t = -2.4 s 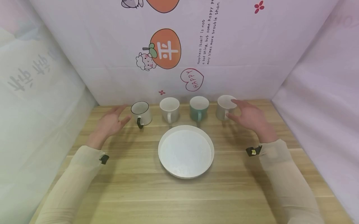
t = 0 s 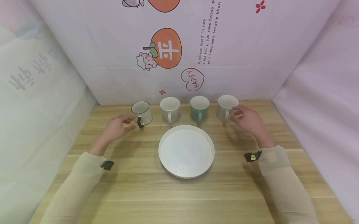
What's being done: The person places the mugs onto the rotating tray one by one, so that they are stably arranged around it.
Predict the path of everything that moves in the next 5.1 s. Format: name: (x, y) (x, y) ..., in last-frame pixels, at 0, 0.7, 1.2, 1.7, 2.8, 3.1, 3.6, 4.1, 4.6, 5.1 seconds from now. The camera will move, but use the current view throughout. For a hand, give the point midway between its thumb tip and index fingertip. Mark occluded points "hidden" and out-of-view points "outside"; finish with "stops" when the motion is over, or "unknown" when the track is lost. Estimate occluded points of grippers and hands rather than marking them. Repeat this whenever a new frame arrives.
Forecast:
left hand: (139, 121) (141, 125) (144, 127) (148, 128) (156, 133) (158, 134) (161, 137) (163, 138) stops

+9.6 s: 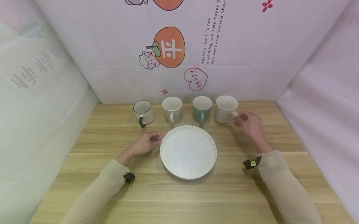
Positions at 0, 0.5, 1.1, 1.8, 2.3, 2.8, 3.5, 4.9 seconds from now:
large white mug: (226, 109) (227, 110) (225, 111) (222, 112) (219, 113) (216, 115) (210, 117) (191, 123)
right hand: (238, 117) (239, 118) (238, 118) (236, 121) (234, 122) (232, 123) (226, 125) (209, 131)

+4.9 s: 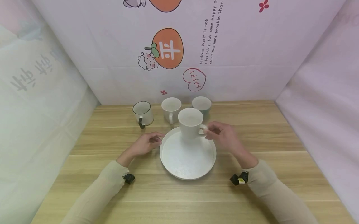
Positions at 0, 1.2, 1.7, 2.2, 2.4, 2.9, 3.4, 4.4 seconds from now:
large white mug: (190, 123) (178, 131) (176, 133) (173, 133) stops
right hand: (208, 131) (196, 137) (193, 140) (190, 141) (190, 142) (190, 140) (191, 133) (192, 129)

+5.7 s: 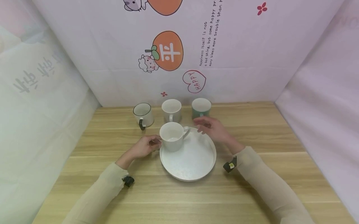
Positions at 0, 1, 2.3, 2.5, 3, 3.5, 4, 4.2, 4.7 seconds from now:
right hand: (199, 123) (206, 120) (208, 119) (207, 119) (206, 120) (209, 120) (208, 119) (210, 119) (213, 118)

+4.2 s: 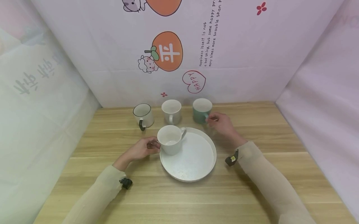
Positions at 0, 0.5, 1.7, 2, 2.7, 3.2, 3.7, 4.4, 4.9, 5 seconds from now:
right hand: (210, 119) (213, 118) (214, 117) (213, 117) (213, 118) (213, 119) (214, 119) (216, 121) stops

